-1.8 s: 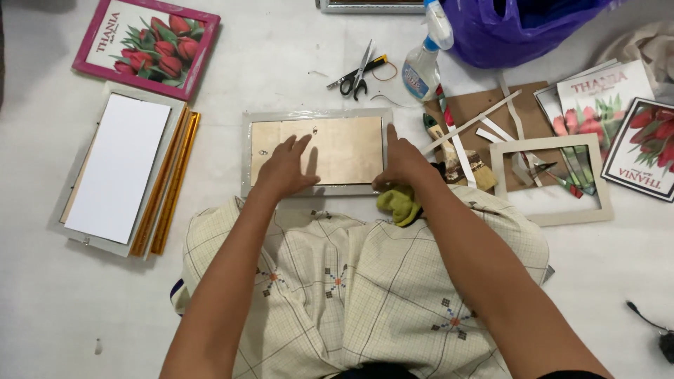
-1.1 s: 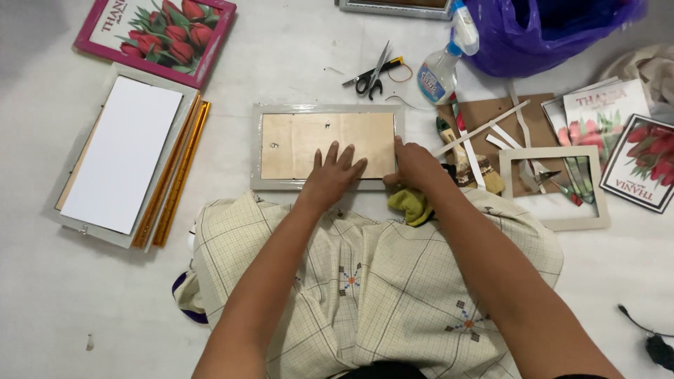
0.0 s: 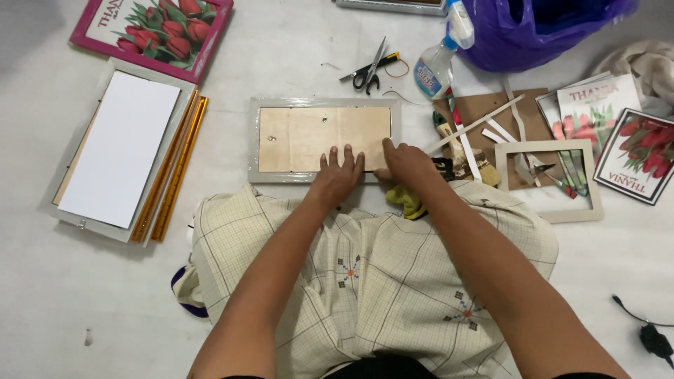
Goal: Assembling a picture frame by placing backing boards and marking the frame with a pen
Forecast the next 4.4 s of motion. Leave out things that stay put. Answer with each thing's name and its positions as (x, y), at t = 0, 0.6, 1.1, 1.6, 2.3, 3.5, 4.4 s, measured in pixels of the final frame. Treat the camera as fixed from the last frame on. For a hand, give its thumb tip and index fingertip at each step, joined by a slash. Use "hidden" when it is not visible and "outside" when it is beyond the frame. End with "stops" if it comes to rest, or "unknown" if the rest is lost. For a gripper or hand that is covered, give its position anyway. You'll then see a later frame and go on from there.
left hand: (347, 169)/(360, 152) (356, 164)/(360, 149) (353, 163)/(359, 147) (352, 162)/(358, 147) (351, 162)/(357, 147) (306, 149)/(290, 135) (278, 154)/(262, 146)
right hand: (387, 167)/(389, 140) (370, 186)/(372, 181) (367, 166)/(360, 181) (366, 166)/(358, 179) (364, 171)/(359, 187) (389, 168)/(389, 142) (385, 166)/(387, 138)

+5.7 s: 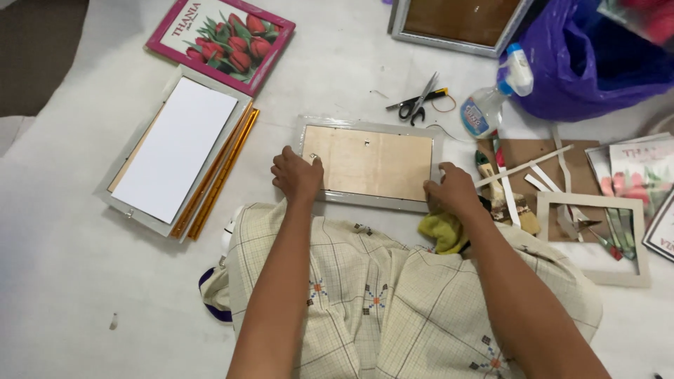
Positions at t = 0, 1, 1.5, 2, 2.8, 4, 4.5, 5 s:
white paper sheet: (175, 149) (157, 149) (265, 95) (484, 198) outside (661, 300) stops
left hand: (317, 159)/(289, 150) (206, 125)/(203, 125) (217, 110)/(225, 107) (439, 223)/(453, 226) (499, 225)/(521, 222) (350, 177)/(329, 142) (341, 156)/(318, 131) (390, 185)/(375, 147)
right hand: (430, 184)/(441, 167) (427, 185)/(441, 169) (415, 173)/(426, 166) (540, 172)/(516, 163) (673, 336)/outside (417, 192)/(423, 159) (407, 194)/(414, 161) (399, 184)/(408, 158)

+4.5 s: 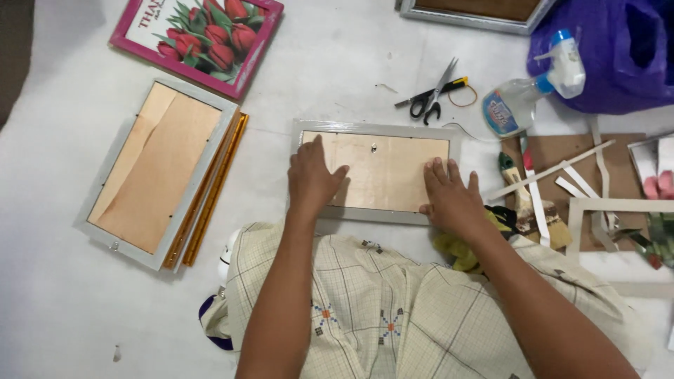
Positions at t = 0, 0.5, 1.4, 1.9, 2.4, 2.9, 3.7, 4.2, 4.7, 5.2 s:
gold picture frame with grey back and wooden backing: (374, 173) (374, 173) (374, 173) (374, 173) (374, 173) (374, 173) (385, 171) (394, 160) (423, 153) (437, 181)
left hand: (345, 169)/(318, 139) (403, 202)/(383, 157) (406, 217)/(383, 154) (408, 215)/(381, 151) (408, 214)/(374, 149) (408, 212)/(380, 149) (322, 160)/(298, 164) (320, 157)/(303, 153) (315, 155)/(319, 148) (279, 158)/(318, 138)
right hand: (422, 207)/(429, 168) (412, 200)/(422, 167) (400, 197)/(421, 161) (400, 200)/(423, 162) (399, 198)/(422, 161) (401, 199)/(422, 160) (458, 174)/(474, 166) (477, 167)/(486, 159) (521, 147)/(537, 147) (539, 221)/(578, 193)

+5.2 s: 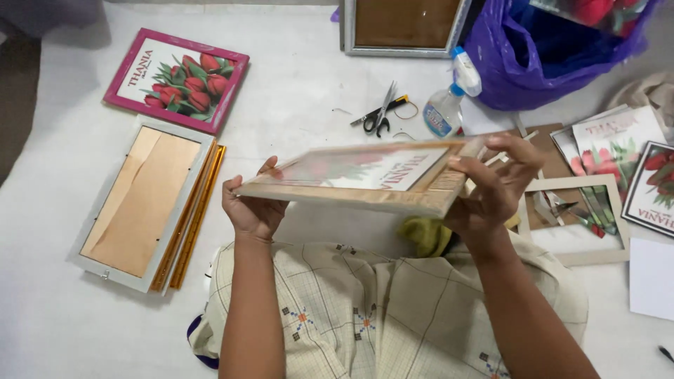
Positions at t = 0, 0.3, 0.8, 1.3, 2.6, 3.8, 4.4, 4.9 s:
gold picture frame with grey back and wooden backing: (358, 172) (349, 143) (333, 127) (334, 120) (135, 153) (143, 205) (148, 204) (142, 209)
left hand: (236, 175)/(270, 157) (238, 193)/(257, 157) (233, 187)/(251, 149) (268, 177)/(268, 162) (174, 208)/(201, 182) (221, 163)/(236, 158) (223, 162)/(236, 157) (322, 188)/(316, 181)
right hand: (427, 185)/(452, 161) (440, 164)/(459, 132) (438, 153)/(431, 140) (437, 145)/(427, 133) (180, 161)/(188, 151) (185, 196)/(197, 188) (196, 198)/(207, 202) (241, 197)/(241, 189)

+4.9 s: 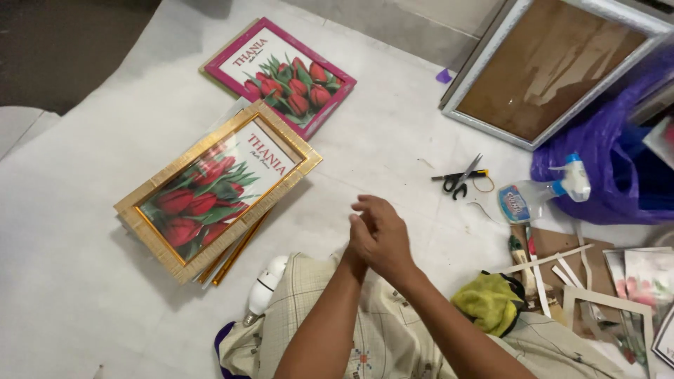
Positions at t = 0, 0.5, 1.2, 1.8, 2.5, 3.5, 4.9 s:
grey picture frame with pale wooden backing: hidden outside outside outside outside outside (509, 270)
tulip print sheet with grey back: outside outside outside outside outside (673, 160) (441, 318)
left hand: (397, 226)/(388, 216) (416, 287)/(436, 245) (423, 267)/(442, 246) (505, 224)/(510, 209) (665, 113)/outside outside (479, 181)/(508, 120)
right hand: (352, 216)/(351, 207) (422, 290)/(420, 268) (417, 292)/(426, 265) (663, 219)/(660, 205) (654, 216)/(643, 199) (621, 219)/(617, 218) (592, 279)/(561, 270)

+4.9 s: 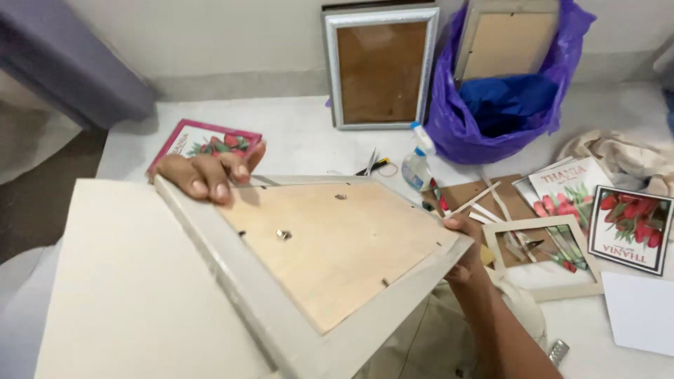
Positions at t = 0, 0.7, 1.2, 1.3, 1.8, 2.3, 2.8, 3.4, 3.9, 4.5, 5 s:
grey picture frame with pale wooden backing: (321, 247) (326, 216) (330, 230) (327, 227) (363, 247) (337, 243) stops
tulip print sheet with grey back: (142, 290) (287, 300) (310, 332) (323, 304) (307, 246) (300, 227) (321, 154) (334, 163) stops
left hand: (189, 203)/(232, 156) (230, 293)/(252, 274) (244, 333)/(251, 297) (246, 321)/(251, 287) (278, 264)/(271, 253) (274, 238)/(271, 227) (288, 164)/(285, 159) (357, 248)/(344, 228) (399, 294)/(388, 254) (384, 268)/(380, 255) (356, 283)/(349, 270)
right hand: (458, 227)/(435, 230) (406, 236)/(397, 233) (394, 245)/(391, 236) (389, 249)/(386, 240) (388, 258)/(397, 250) (393, 256)/(407, 248) (392, 245)/(400, 237) (385, 252)/(390, 245) (387, 262)/(390, 256) (364, 272)/(367, 263) (340, 269)/(343, 256)

